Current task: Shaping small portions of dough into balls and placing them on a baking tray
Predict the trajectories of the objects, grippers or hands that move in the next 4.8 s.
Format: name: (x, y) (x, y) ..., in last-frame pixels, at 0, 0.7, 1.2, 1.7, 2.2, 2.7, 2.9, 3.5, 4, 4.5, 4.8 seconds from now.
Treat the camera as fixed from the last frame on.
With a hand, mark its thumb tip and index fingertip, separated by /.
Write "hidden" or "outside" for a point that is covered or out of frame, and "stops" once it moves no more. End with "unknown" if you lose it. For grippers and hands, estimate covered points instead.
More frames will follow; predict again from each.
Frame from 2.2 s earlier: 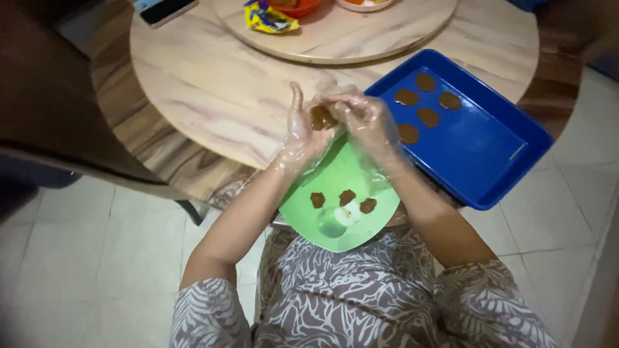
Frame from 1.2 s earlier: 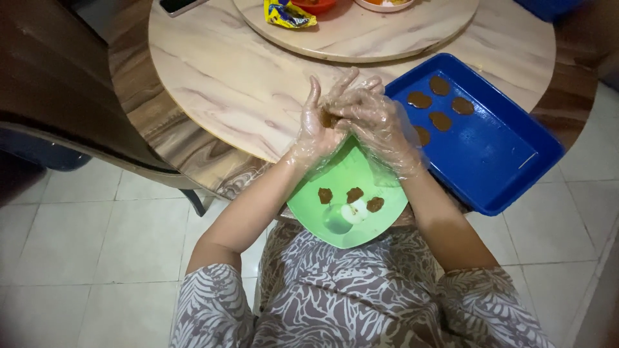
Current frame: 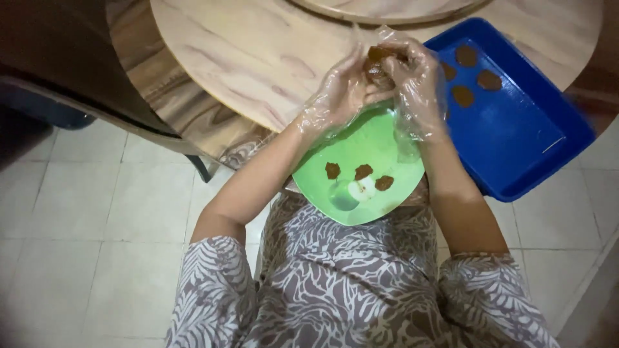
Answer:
flattened brown dough piece: (380, 58) (387, 57) (378, 69) (374, 76) (386, 59) (378, 79) (379, 79) (364, 76) (380, 75) (381, 69) (356, 80)
left hand: (362, 44)/(396, 55) (381, 65)/(389, 59) (388, 62)/(387, 60) (390, 67)/(384, 61) (373, 48)/(373, 48) (342, 34)/(388, 48) (344, 38)/(386, 60) (334, 33)/(385, 54) (339, 25)/(398, 45) (342, 32)/(391, 52) (332, 30)/(374, 51)
right hand: (389, 63)/(381, 46) (387, 58)/(388, 38) (379, 60)/(385, 49) (376, 63)/(381, 53) (380, 58)/(391, 43) (377, 62)/(381, 48) (376, 61)/(378, 54) (356, 81)/(362, 64) (375, 61)/(374, 53) (390, 45)/(381, 49) (377, 57)/(367, 51)

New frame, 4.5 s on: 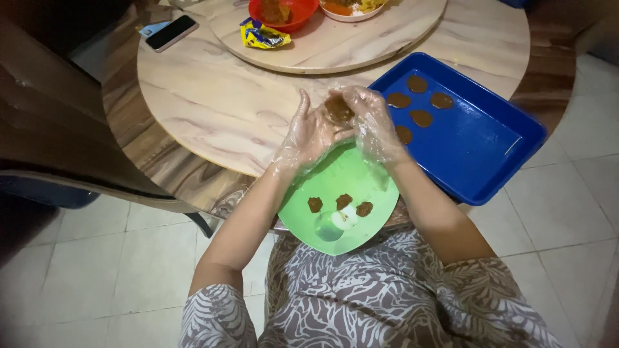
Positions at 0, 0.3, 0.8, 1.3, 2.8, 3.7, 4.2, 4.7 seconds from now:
flattened brown dough piece: (338, 109) (320, 121) (325, 125) hidden (330, 122) (341, 108) (347, 43) (337, 71)
left hand: (299, 86)/(344, 94) (292, 85)/(331, 95) (298, 88)/(345, 102) (291, 88)/(335, 98) (299, 87)/(330, 82) (330, 92)/(341, 86) (315, 96)/(316, 91) (358, 319)/(400, 338)
right hand: (338, 90)/(333, 93) (329, 101)/(320, 97) (316, 122)/(315, 114) (333, 125)/(319, 118) (322, 114)/(321, 102) (333, 107)/(335, 95) (342, 37)/(340, 29) (330, 66)/(328, 57)

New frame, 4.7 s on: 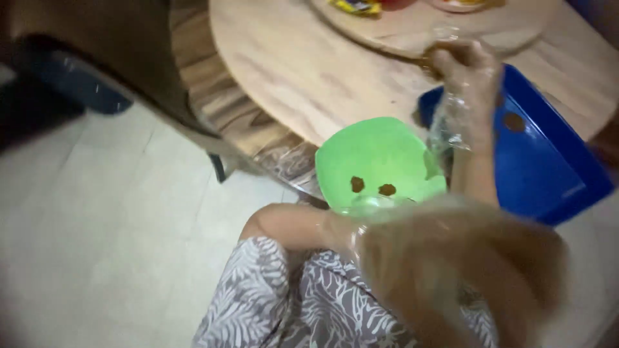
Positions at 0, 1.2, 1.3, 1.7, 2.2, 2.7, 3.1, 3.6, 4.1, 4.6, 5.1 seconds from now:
flattened brown dough piece: (437, 60) (416, 84) (413, 89) (395, 98) (392, 105) (405, 106) (393, 92) (391, 103) (383, 104) (401, 99) (385, 100)
left hand: (444, 306)/(485, 337) (380, 45)/(388, 62) (384, 45)/(403, 63) (388, 49)/(417, 75) (391, 60)/(413, 78) (399, 60)/(419, 84) (401, 106)/(414, 90) (397, 116)/(411, 94) (392, 69)/(408, 75) (399, 62)/(420, 78) (376, 51)/(420, 64)
right hand: (431, 53)/(435, 42) (419, 75)/(425, 66) (414, 78)/(420, 63) (394, 90)/(395, 74) (387, 95)/(387, 78) (391, 106)/(389, 91) (373, 104)/(379, 88) (372, 108)/(372, 96) (372, 104)/(371, 92) (397, 98)/(390, 84) (408, 81)/(404, 66)

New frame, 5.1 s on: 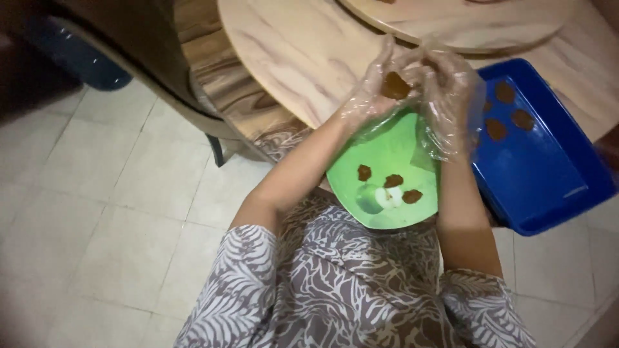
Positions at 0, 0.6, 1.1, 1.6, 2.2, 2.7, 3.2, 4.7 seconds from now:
flattened brown dough piece: (395, 86) (404, 92) (413, 82) (423, 80) (404, 81) (408, 86) (420, 77) (424, 82)
left hand: (389, 34)/(434, 50) (398, 36)/(429, 67) (399, 37)/(435, 60) (405, 35)/(442, 52) (394, 39)/(421, 66) (396, 35)/(438, 62) (411, 40)/(442, 57) (438, 88)/(435, 80)
right hand: (420, 67)/(417, 51) (405, 89)/(406, 82) (408, 78)/(411, 63) (417, 71)/(422, 61) (432, 58)/(419, 50) (402, 82)/(406, 73) (425, 67)/(424, 53) (429, 63)/(432, 55)

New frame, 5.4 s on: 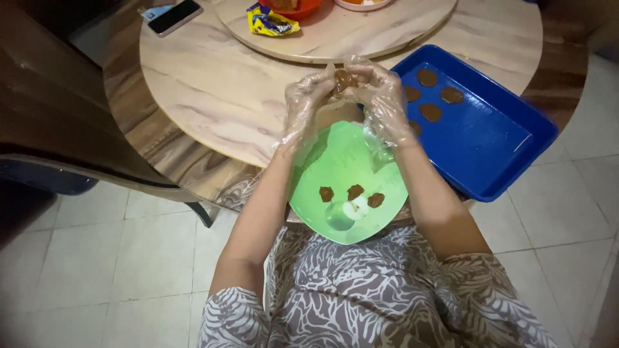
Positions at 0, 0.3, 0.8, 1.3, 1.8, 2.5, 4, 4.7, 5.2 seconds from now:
flattened brown dough piece: (344, 80) (348, 79) (359, 77) (333, 93) (329, 108) (331, 116) (479, 101) (476, 113) (475, 111)
left hand: (339, 81)/(336, 74) (343, 83)/(342, 73) (315, 68)/(323, 63) (307, 66)/(337, 70) (309, 67)/(344, 88) (308, 73)/(345, 82) (298, 66)/(334, 68) stops
right hand: (335, 95)/(346, 66) (341, 88)/(345, 67) (361, 71)/(361, 64) (336, 87)/(332, 73) (326, 109)/(327, 80) (320, 107)/(323, 97) (485, 89)/(480, 86) (476, 116)/(475, 92) (470, 107)/(466, 79)

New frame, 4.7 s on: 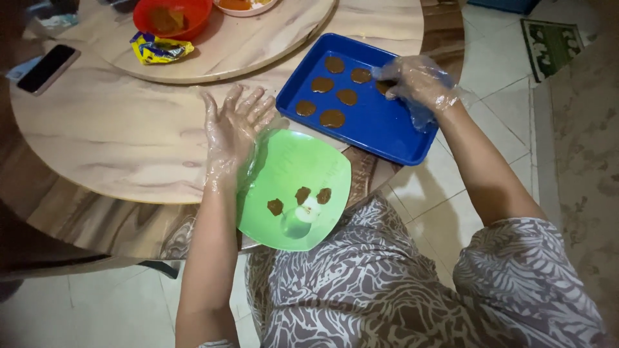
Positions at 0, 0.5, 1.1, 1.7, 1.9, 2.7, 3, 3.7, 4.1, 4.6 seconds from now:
small brown dough lump: (323, 195) (323, 195) (311, 190) (298, 185) (293, 183) hidden hidden (248, 111) (232, 130) (243, 125)
small brown dough lump: (303, 194) (303, 194) (303, 195) (267, 185) stops
left hand: (203, 93)/(243, 87) (199, 96)/(239, 86) (195, 93)/(235, 81) (195, 90)/(233, 82) (195, 91)/(234, 83) (207, 86)/(242, 88) (202, 87)/(243, 89) (216, 98)/(248, 99) (205, 104)/(236, 100) (210, 111)/(238, 108)
right hand: (386, 90)/(378, 69) (376, 86)/(364, 62) (319, 199)/(310, 190) (299, 190)/(298, 192) (286, 173)/(286, 178) (230, 111)/(220, 102) (231, 114)/(222, 98) (238, 128)/(227, 117) (220, 137)/(204, 125) (221, 151)/(208, 135)

